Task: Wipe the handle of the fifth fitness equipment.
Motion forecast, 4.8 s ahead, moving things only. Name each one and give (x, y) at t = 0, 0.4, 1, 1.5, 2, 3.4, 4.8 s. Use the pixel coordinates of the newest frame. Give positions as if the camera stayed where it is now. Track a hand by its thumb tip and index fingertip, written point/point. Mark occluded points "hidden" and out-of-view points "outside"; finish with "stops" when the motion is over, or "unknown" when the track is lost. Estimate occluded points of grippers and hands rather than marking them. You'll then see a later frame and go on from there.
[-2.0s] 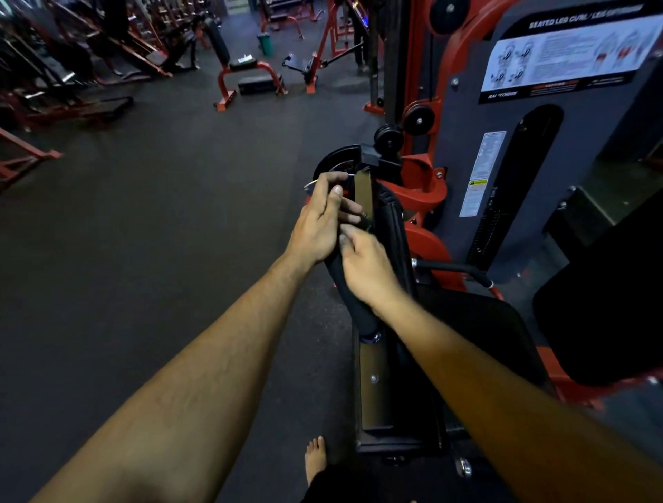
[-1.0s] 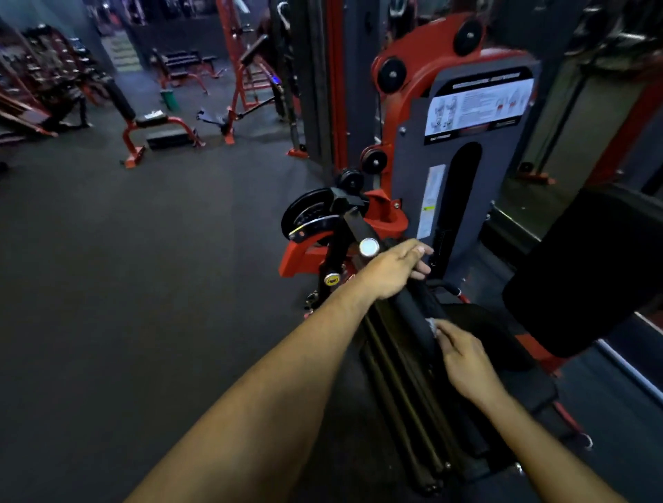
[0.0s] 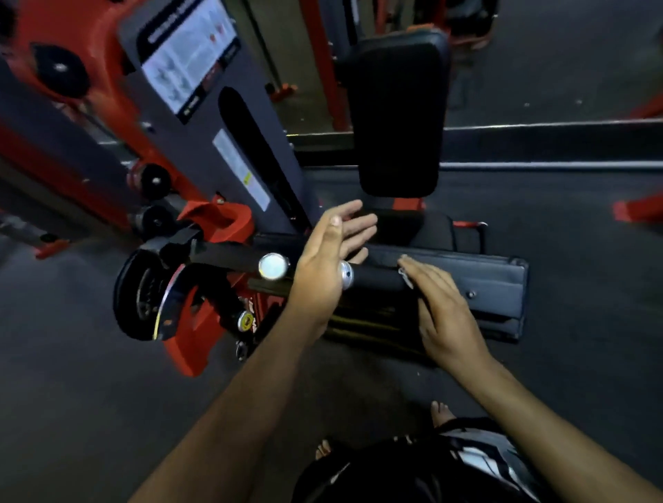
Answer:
small crumpled grey wipe: (405, 277) hidden hidden hidden (333, 250) (316, 273) (374, 304)
left hand: (334, 217)/(360, 209) (347, 221)/(373, 209) (358, 226)/(385, 214) (328, 261)/(367, 261) (305, 220)/(326, 208) (324, 329)/(323, 299) (335, 265)/(310, 252)
right hand: (425, 295)/(405, 260) (364, 301)/(362, 261) (365, 300)/(371, 261) (413, 320)/(410, 271) (341, 244)/(320, 251) (316, 268)/(299, 278) (358, 274)/(373, 302)

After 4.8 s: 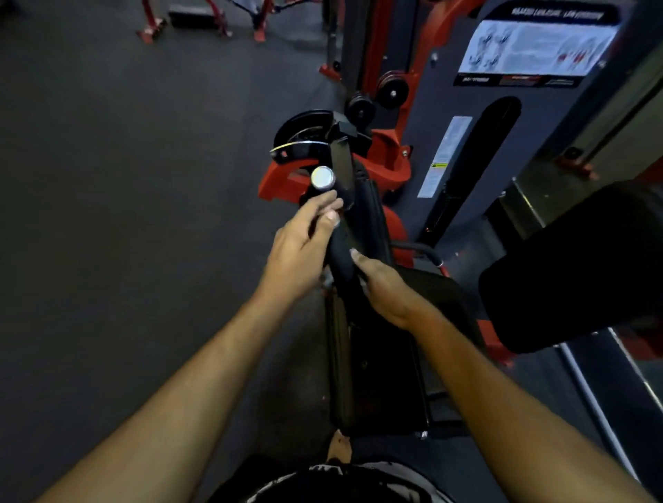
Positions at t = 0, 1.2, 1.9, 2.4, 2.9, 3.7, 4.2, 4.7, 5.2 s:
small crumpled grey wipe: (327, 276) (372, 289) (396, 198) (345, 183) (350, 187) (359, 185) (351, 175) (357, 188) (338, 167)
left hand: (330, 210)/(337, 192) (334, 215)/(334, 199) (346, 152)/(339, 175) (324, 154)/(319, 188) (330, 147)/(315, 153) (326, 162)/(327, 183) (338, 152)/(339, 143) (338, 169)/(348, 159) (320, 202)/(354, 185)
right hand: (349, 254)/(328, 273) (379, 284)/(366, 283) (397, 201)/(393, 191) (344, 190)/(339, 186) (351, 189)/(345, 189) (356, 189)/(351, 186) (345, 176)/(334, 170) (355, 197)/(350, 188) (346, 175)/(328, 170)

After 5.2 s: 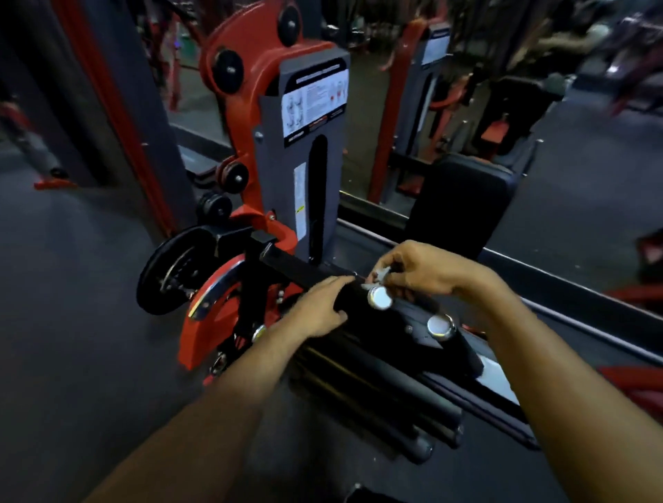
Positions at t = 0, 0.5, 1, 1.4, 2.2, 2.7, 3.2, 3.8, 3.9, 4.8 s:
small crumpled grey wipe: (377, 277) (351, 282) (355, 295) (348, 295) (347, 312) (361, 314) (375, 282) (372, 278) (363, 280) (369, 278)
left hand: (341, 315)/(350, 278) (339, 313)/(348, 274) (340, 310)/(358, 280) (339, 307)/(371, 274) stops
right hand: (391, 279)/(372, 286) (357, 280)/(348, 281) (352, 301)/(353, 287) (353, 289)/(362, 284) (348, 302)/(349, 305) (361, 311)/(377, 305) (366, 311)/(375, 293) (396, 314)/(387, 285) (385, 309)/(368, 282) (363, 309)/(364, 298)

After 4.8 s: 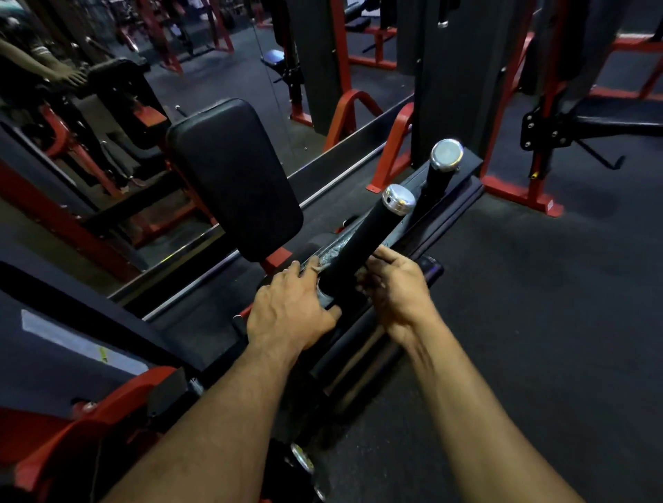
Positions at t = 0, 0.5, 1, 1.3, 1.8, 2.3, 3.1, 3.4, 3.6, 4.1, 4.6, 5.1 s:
small crumpled grey wipe: (346, 222) (352, 212) (353, 221) (350, 231) (363, 274) (365, 279) (508, 240) (610, 154) (619, 120) (551, 90) (454, 103) (376, 119)
left hand: (343, 299)/(313, 248) (344, 298)/(314, 248) (342, 299)/(313, 246) (344, 299)/(314, 247) (342, 298)/(312, 248) (342, 301)/(309, 248) (548, 260)/(487, 259) (615, 161)/(609, 151) (619, 125)/(620, 115) (545, 91)/(541, 89) (459, 115)/(450, 101) (385, 127)/(376, 121)
right hand: (364, 260)/(354, 252) (431, 170)/(375, 171) (417, 195)/(371, 194) (391, 242)/(365, 227) (363, 273)/(354, 258) (358, 276)/(357, 267) (520, 235)/(526, 222) (606, 158)/(601, 149) (619, 124)/(622, 112) (553, 90)/(548, 84) (460, 101)/(451, 91) (378, 123)/(375, 117)

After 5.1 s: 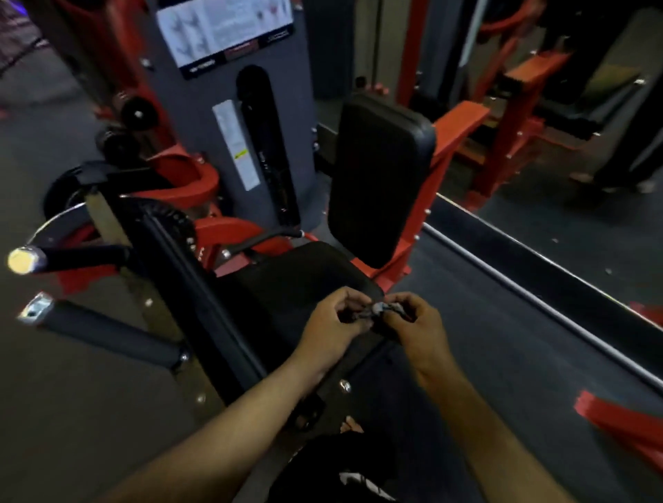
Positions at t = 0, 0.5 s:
small crumpled grey wipe: (381, 309) (339, 240)
left hand: (370, 324)/(370, 307) (330, 254)/(326, 247)
right hand: (379, 315)/(382, 307) (338, 241)/(337, 230)

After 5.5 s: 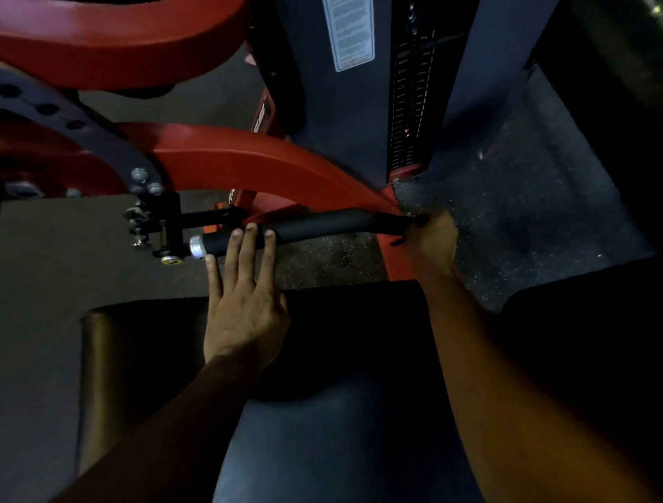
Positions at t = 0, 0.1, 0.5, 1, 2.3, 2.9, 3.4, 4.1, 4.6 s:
small crumpled grey wipe: hidden (393, 219) (415, 219) (384, 206) (337, 211) (373, 205) (350, 206) (288, 220) (306, 218)

